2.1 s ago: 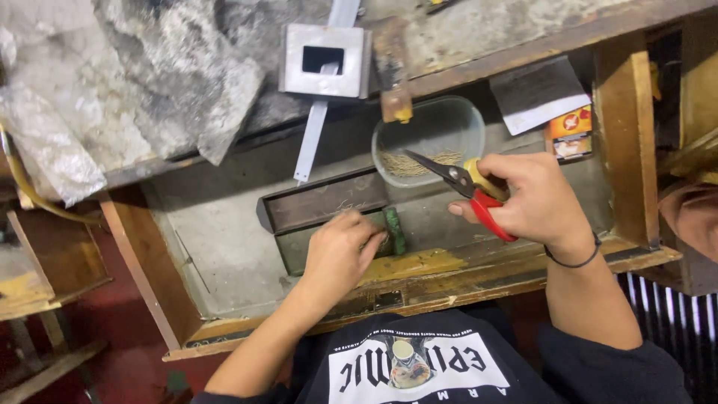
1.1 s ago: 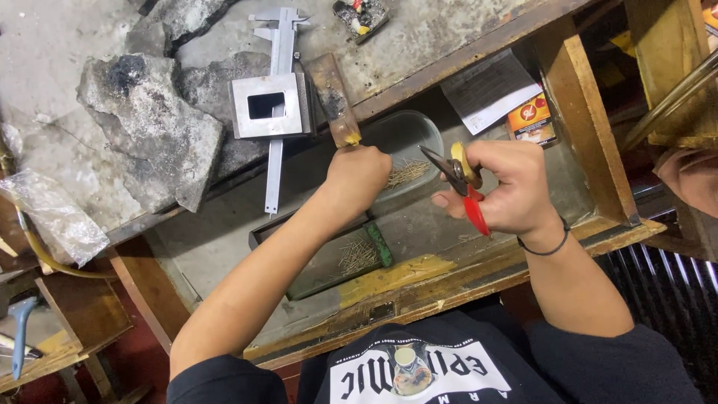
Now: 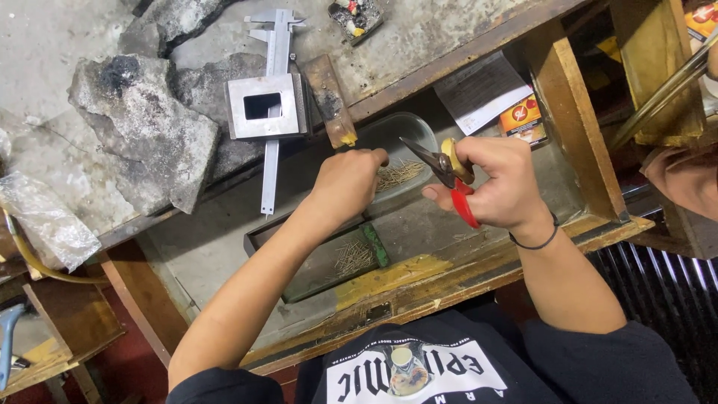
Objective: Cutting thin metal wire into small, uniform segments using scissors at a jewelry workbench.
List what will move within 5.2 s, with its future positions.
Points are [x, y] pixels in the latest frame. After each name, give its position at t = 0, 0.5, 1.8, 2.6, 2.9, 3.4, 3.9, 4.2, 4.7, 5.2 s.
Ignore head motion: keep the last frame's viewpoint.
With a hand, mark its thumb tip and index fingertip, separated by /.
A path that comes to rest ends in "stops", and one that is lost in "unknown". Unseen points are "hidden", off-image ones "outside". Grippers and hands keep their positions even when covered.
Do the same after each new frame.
scissors with red and yellow handles: [449, 174] [403, 170] [437, 139] [435, 135] [422, 149] [403, 179] [399, 182] [398, 187] [390, 196] [398, 190]
small bunch of thin wire pieces: hidden hidden [398, 152] [390, 148] [399, 158] [391, 155] [391, 155] [394, 163] [386, 169] [387, 167]
left hand: [371, 179]/[378, 166] [378, 172]/[376, 157] [394, 160]/[393, 144] [384, 151]/[389, 146] [393, 156]/[398, 150] [387, 155]/[392, 148] [388, 155]/[393, 150] [390, 162]/[397, 159] [390, 177]/[395, 166] [381, 166]/[389, 159]
right hand: [422, 184]/[460, 180] [402, 187]/[416, 169] [401, 157]/[414, 150] [404, 160]/[418, 151] [396, 169]/[409, 158] [404, 176]/[401, 170] [394, 184]/[397, 173] [397, 179]/[396, 176] [381, 182]/[384, 177] [373, 189]/[392, 177]

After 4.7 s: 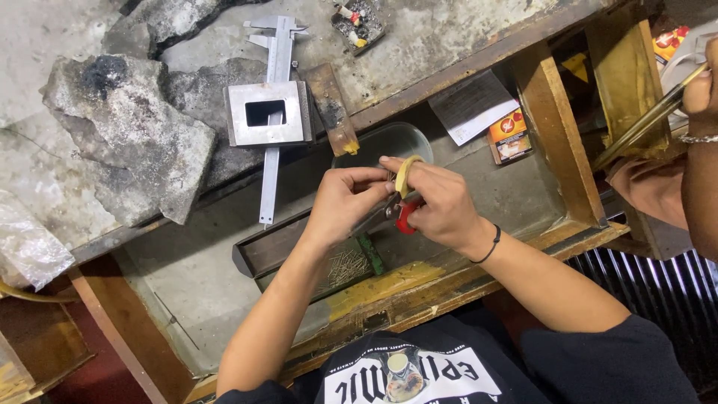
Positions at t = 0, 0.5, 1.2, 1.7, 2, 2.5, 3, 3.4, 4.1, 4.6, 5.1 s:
scissors with red and yellow handles: [396, 204] [404, 198] [400, 203] [420, 177] [418, 158] [424, 153] [405, 172] [354, 213] [357, 252] [366, 246] [348, 248]
small bunch of thin wire pieces: [390, 177] [390, 176] [391, 178] [386, 182] [386, 185] [388, 188] [368, 212] [325, 246] [304, 247] [303, 246] [293, 251]
left hand: [394, 185]/[398, 174] [385, 174]/[392, 167] [388, 180]/[396, 176] [380, 183]/[381, 177] [386, 190]/[387, 184] [384, 196]/[384, 191] [368, 219]/[365, 214] [322, 249]/[323, 249] [302, 251]/[300, 254] [301, 251]/[301, 253] [290, 255]/[290, 258]
right hand: [387, 190]/[391, 186] [379, 197]/[398, 185] [380, 191]/[397, 188] [392, 181]/[404, 172] [391, 186]/[404, 171] [394, 183]/[408, 170] [371, 206]/[383, 192] [326, 245]/[338, 229] [355, 274]/[365, 262] [357, 260]/[365, 253] [357, 270]/[357, 255]

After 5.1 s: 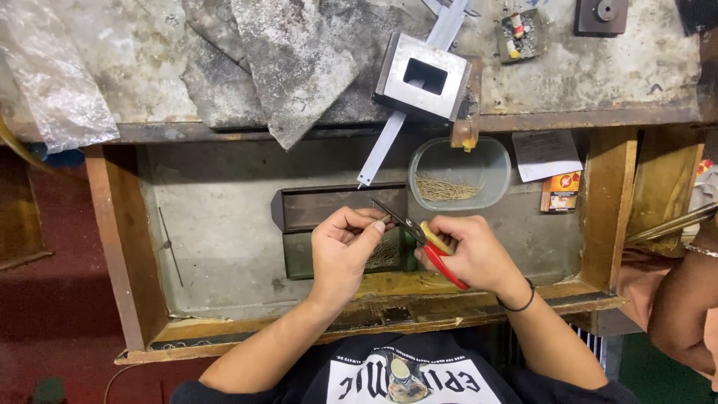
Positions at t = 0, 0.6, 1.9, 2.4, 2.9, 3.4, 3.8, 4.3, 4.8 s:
scissors with red and yellow handles: [422, 237] [410, 183] [416, 176] [431, 172] [435, 170] [435, 171] [440, 170] [455, 209] [425, 226]
small bunch of thin wire pieces: [385, 220] [372, 218] [374, 215] [361, 202] [360, 192] stops
left hand: [381, 223]/[378, 226] [370, 224]/[368, 225] [374, 221]/[369, 221] [359, 209]/[357, 213] [361, 196]/[357, 202] stops
right hand: [424, 260]/[429, 246] [376, 216]/[390, 199] [381, 209]/[395, 194] [389, 194]/[405, 182] [401, 189]/[415, 179] [402, 190]/[416, 180] [404, 190]/[418, 179] [434, 227]/[439, 208] [427, 249]/[440, 239]

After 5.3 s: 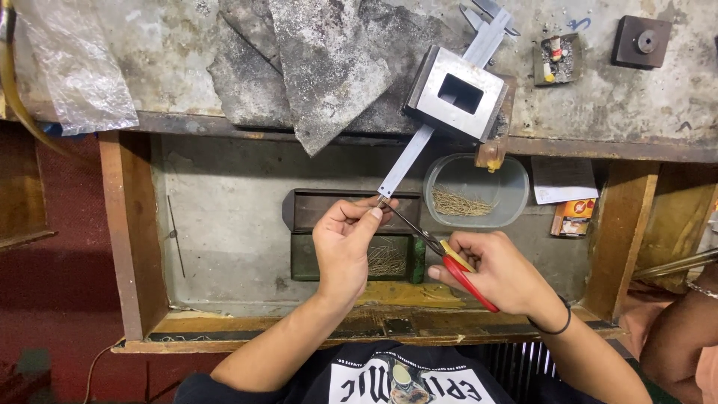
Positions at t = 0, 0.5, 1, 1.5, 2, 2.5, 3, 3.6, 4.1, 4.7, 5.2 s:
scissors with red and yellow handles: [440, 249] [437, 248] [444, 247] [439, 240] [429, 236] [425, 236] [421, 256] [434, 265] [442, 265] [440, 261] [443, 258]
small bunch of thin wire pieces: [379, 204] [378, 204] [378, 203] [378, 203] [376, 203] [376, 204] [377, 225] [381, 229] [379, 226] [377, 204] [377, 203]
left hand: [380, 209]/[376, 212] [378, 210]/[374, 212] [379, 209]/[375, 211] [379, 209]/[375, 211] [377, 211]/[373, 213] [377, 211]/[373, 213] [376, 230]/[371, 234] [377, 232]/[368, 238] [376, 231]/[369, 236] [374, 211]/[370, 217] [377, 209]/[373, 212]
right hand: [436, 272]/[457, 272] [435, 271]/[456, 269] [440, 273]/[456, 266] [433, 266]/[443, 256] [421, 259]/[429, 250] [416, 257]/[433, 251] [415, 275]/[434, 273] [425, 290]/[437, 276] [434, 289]/[445, 277] stops

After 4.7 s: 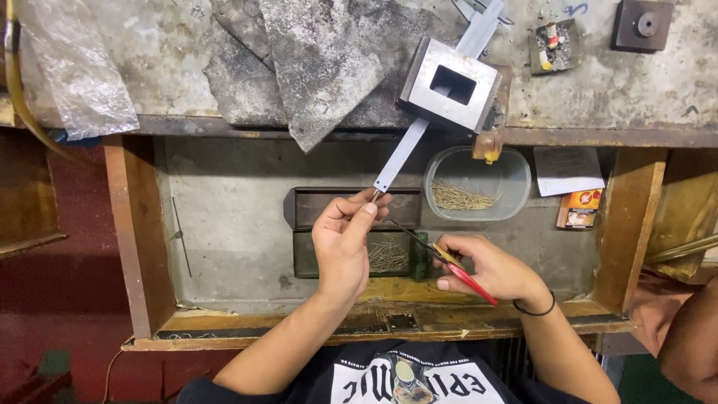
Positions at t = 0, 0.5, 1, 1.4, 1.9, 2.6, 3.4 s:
scissors with red and yellow handles: [441, 255] [444, 252] [446, 242] [441, 239] [432, 231] [428, 230] [416, 253]
small bunch of thin wire pieces: [375, 199] [375, 198] [376, 198] [375, 199] [374, 199] [374, 200] [369, 226]
left hand: [372, 206]/[368, 212] [375, 204]/[371, 207] [375, 204]/[371, 209] [376, 204]/[370, 208] [374, 206]/[371, 210] [374, 208]/[369, 211] [368, 231]/[363, 236]
right hand: [433, 283]/[445, 271] [436, 280]/[448, 267] [446, 274]/[459, 257] [439, 267]/[451, 254] [424, 258]/[438, 250] [419, 252]/[436, 246] [413, 275]/[431, 271]

